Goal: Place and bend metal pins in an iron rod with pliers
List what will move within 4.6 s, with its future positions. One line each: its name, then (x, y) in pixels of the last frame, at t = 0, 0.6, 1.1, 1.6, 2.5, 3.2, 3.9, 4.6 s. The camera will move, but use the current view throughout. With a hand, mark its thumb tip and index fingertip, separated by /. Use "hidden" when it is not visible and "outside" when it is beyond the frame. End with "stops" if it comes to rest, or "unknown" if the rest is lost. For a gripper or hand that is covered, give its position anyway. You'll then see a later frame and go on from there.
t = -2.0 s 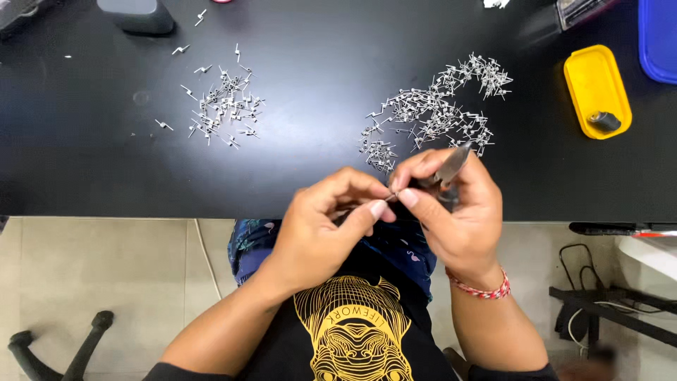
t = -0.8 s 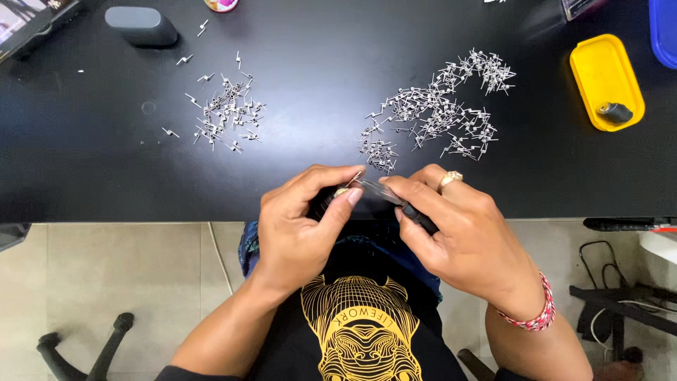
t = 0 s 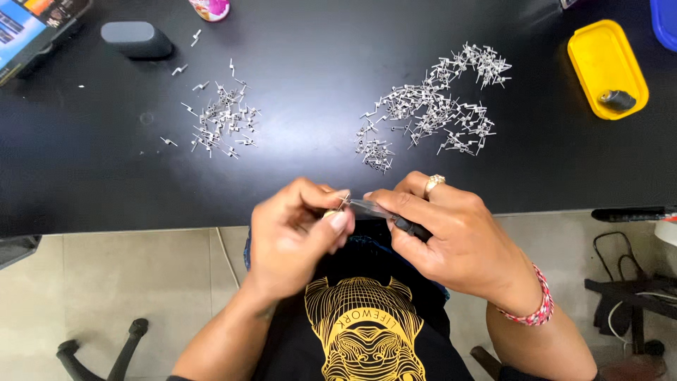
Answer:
black-handled pliers: (391, 217) (399, 207) (374, 214) (421, 167) (426, 173) (394, 198) (393, 205) (397, 218)
iron rod with black handle: (325, 217) (314, 225) (302, 216) (191, 164) (348, 210) (334, 215) (321, 201) (334, 239)
small coiled metal pin: hidden hidden hidden hidden (381, 199) (354, 180) (351, 181) (355, 203)
left hand: (344, 216)/(337, 211) (332, 202)/(330, 170) (329, 210)/(329, 207) (204, 123)/(198, 136) (374, 202)/(380, 202) (346, 187)/(349, 184) (349, 189)/(343, 181) (349, 218)/(336, 214)
right hand: (395, 220)/(369, 202) (407, 211)/(382, 188) (388, 211)/(358, 196) (422, 173)/(413, 164) (387, 194)/(405, 176) (396, 205)/(381, 184) (395, 212)/(377, 193) (396, 222)/(377, 206)

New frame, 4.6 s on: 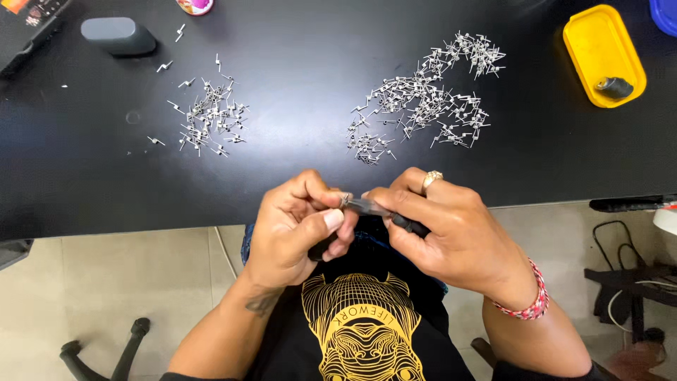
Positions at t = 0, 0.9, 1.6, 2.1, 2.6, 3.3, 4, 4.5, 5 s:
black-handled pliers: (389, 215) (384, 213) (434, 167) (389, 156) (417, 176) (390, 196) (387, 204) (388, 216) (419, 183)
iron rod with black handle: (325, 238) (308, 219) (179, 171) (292, 190) (337, 212) (327, 217) (308, 201) (319, 239) (293, 213)
small coiled metal pin: hidden hidden hidden hidden (375, 198) (349, 180) (345, 186) (343, 202) (307, 179)
left hand: (340, 215)/(327, 212) (338, 213)/(337, 208) (200, 135)/(186, 136) (310, 188)/(315, 170) (366, 204)/(368, 203) (342, 189)/(343, 185) (337, 184)/(338, 189) (338, 214)/(326, 213) (302, 184)/(307, 177)
right hand: (389, 218)/(368, 203) (391, 210)/(368, 192) (432, 174)/(427, 163) (398, 162)/(386, 147) (382, 197)/(398, 187) (398, 199)/(380, 181) (397, 215)/(375, 195) (392, 218)/(370, 204) (414, 192)/(407, 178)

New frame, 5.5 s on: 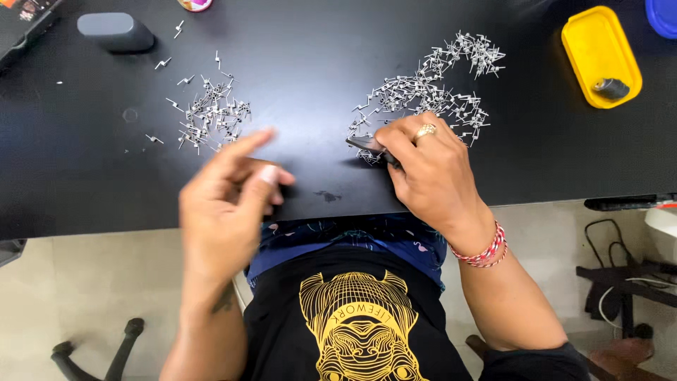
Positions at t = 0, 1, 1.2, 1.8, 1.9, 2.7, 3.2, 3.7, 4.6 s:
black-handled pliers: (379, 148) (409, 185) (402, 188) (394, 203) (392, 204) (406, 206) (392, 220) (424, 193) (432, 162)
iron rod with black handle: (257, 190) (334, 213) (329, 210) (329, 211) (320, 196) (326, 225) (315, 221) (243, 208) (344, 204)
small coiled metal pin: (349, 141) (364, 171) (356, 167) (351, 185) (348, 183) (341, 194) (346, 212) (307, 154) (234, 44)
left hand: (271, 171)/(271, 136) (349, 179)/(352, 173) (342, 177)/(348, 171) (343, 176)/(347, 187) (342, 183)/(342, 183) (344, 199)/(342, 170) (345, 215)/(344, 213) (269, 197)/(259, 186) (376, 194)/(377, 189)
right hand: (402, 151)/(383, 145) (405, 189)/(392, 170) (404, 186)/(387, 166) (398, 203)/(375, 186) (396, 207)/(375, 186) (408, 206)/(385, 184) (396, 215)/(374, 198) (416, 199)/(410, 183) (401, 178)/(418, 158)

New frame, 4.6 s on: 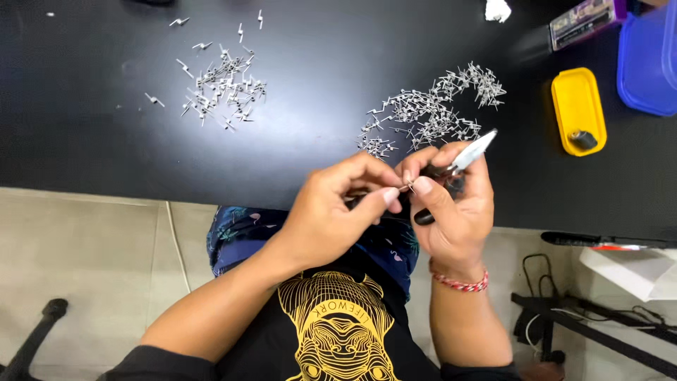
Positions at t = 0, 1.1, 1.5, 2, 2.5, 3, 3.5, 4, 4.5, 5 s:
black-handled pliers: (453, 171) (415, 195) (409, 200) (410, 209) (409, 215) (438, 168) (426, 164) (450, 183) (433, 194) (406, 210)
iron rod with black handle: (361, 199) (354, 206) (341, 192) (339, 210) (344, 220) (217, 159) (329, 186) (364, 210) (335, 199) (345, 215)
small coiled metal pin: (407, 186) (381, 170) (370, 174) (372, 186) (368, 196) hidden hidden hidden hidden hidden
small coiled metal pin: hidden hidden hidden hidden hidden hidden hidden (401, 197) (374, 181) (370, 183)
left hand: (394, 194)/(395, 190) (373, 175)/(376, 171) (369, 188)/(364, 168) (368, 196)/(365, 193) (360, 197)/(364, 195) (233, 133)/(222, 81) (343, 190)/(352, 164) (388, 205)/(383, 188) (366, 185)/(374, 180) (363, 185)/(366, 183)
right hand: (421, 182)/(439, 166) (416, 195)/(400, 173) (412, 206)/(396, 186) (411, 211)/(394, 191) (412, 217)/(394, 195) (430, 168)/(430, 162) (422, 163)/(420, 157) (411, 195)/(428, 184) (416, 208)/(410, 188) (397, 216)/(381, 197)

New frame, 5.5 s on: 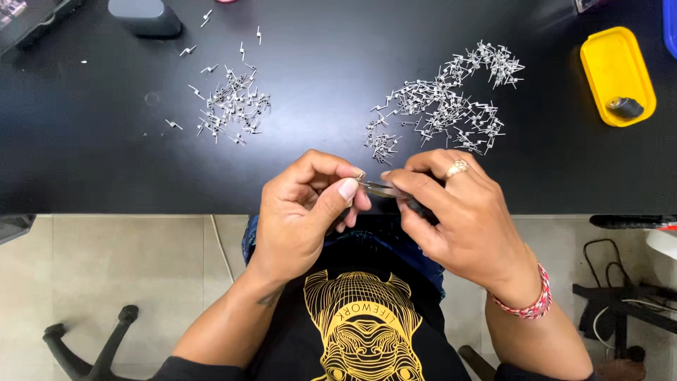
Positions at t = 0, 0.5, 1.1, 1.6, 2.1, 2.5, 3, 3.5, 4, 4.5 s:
black-handled pliers: (401, 194) (406, 202) (405, 213) (404, 211) (410, 213) (417, 208) (398, 227) (435, 174) (412, 166) (438, 161)
iron rod with black handle: (337, 212) (331, 197) (332, 219) (320, 208) (344, 232) (333, 221) (319, 222) (206, 171) (276, 172) (340, 194)
small coiled metal pin: (361, 178) (361, 177) (359, 197) (361, 191) (367, 197) (360, 194) (357, 224) (264, 152) hidden hidden
small coiled metal pin: hidden hidden hidden hidden hidden hidden hidden hidden (389, 156) (379, 178)
left hand: (351, 183)/(356, 181) (360, 191)/(366, 173) (356, 211)/(354, 204) (354, 196)/(350, 188) (361, 210)/(356, 204) (356, 202)/(354, 168) (350, 224)/(350, 223) (244, 147)/(228, 136) (290, 176)/(292, 159) (369, 187)/(370, 179)
right hand: (407, 197)/(390, 180) (408, 209)/(392, 192) (399, 217)/(384, 204) (399, 216)/(384, 200) (402, 216)/(389, 205) (419, 211)/(399, 188) (404, 219)/(383, 209) (431, 174)/(427, 170) (420, 160)/(404, 158) (392, 175)/(413, 165)

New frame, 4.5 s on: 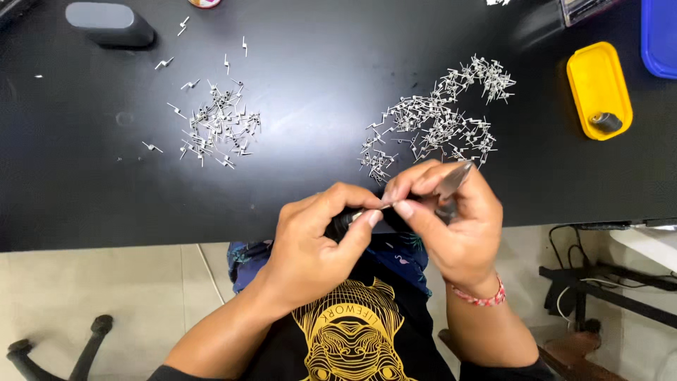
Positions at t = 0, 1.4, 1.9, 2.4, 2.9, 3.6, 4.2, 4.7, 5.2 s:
black-handled pliers: (447, 190) (394, 226) (398, 233) (404, 239) (401, 238) (445, 186) (433, 183) (440, 203) (429, 214)
iron rod with black handle: (345, 221) (315, 231) (321, 251) (334, 255) (318, 246) (206, 203) (331, 223) (350, 237) (328, 229)
small coiled metal pin: (386, 205) (345, 207) (355, 214) (355, 226) (359, 234) hidden hidden hidden hidden
small coiled metal pin: hidden hidden hidden hidden hidden hidden hidden (391, 221) (360, 209)
left hand: (375, 214)/(376, 205) (348, 222)/(338, 199) (352, 228)/(347, 224) (349, 230)/(351, 225) (351, 240)/(349, 232) (224, 169)/(220, 166) (357, 216)/(367, 203) (376, 230)/(368, 203) (351, 212)/(358, 205)
right hand: (400, 203)/(422, 194) (399, 236)/(374, 213) (406, 235)/(383, 218) (409, 242)/(386, 220) (405, 236)/(383, 216) (438, 188)/(438, 185) (411, 181)/(418, 174) (400, 221)/(424, 216) (409, 222)/(400, 206)

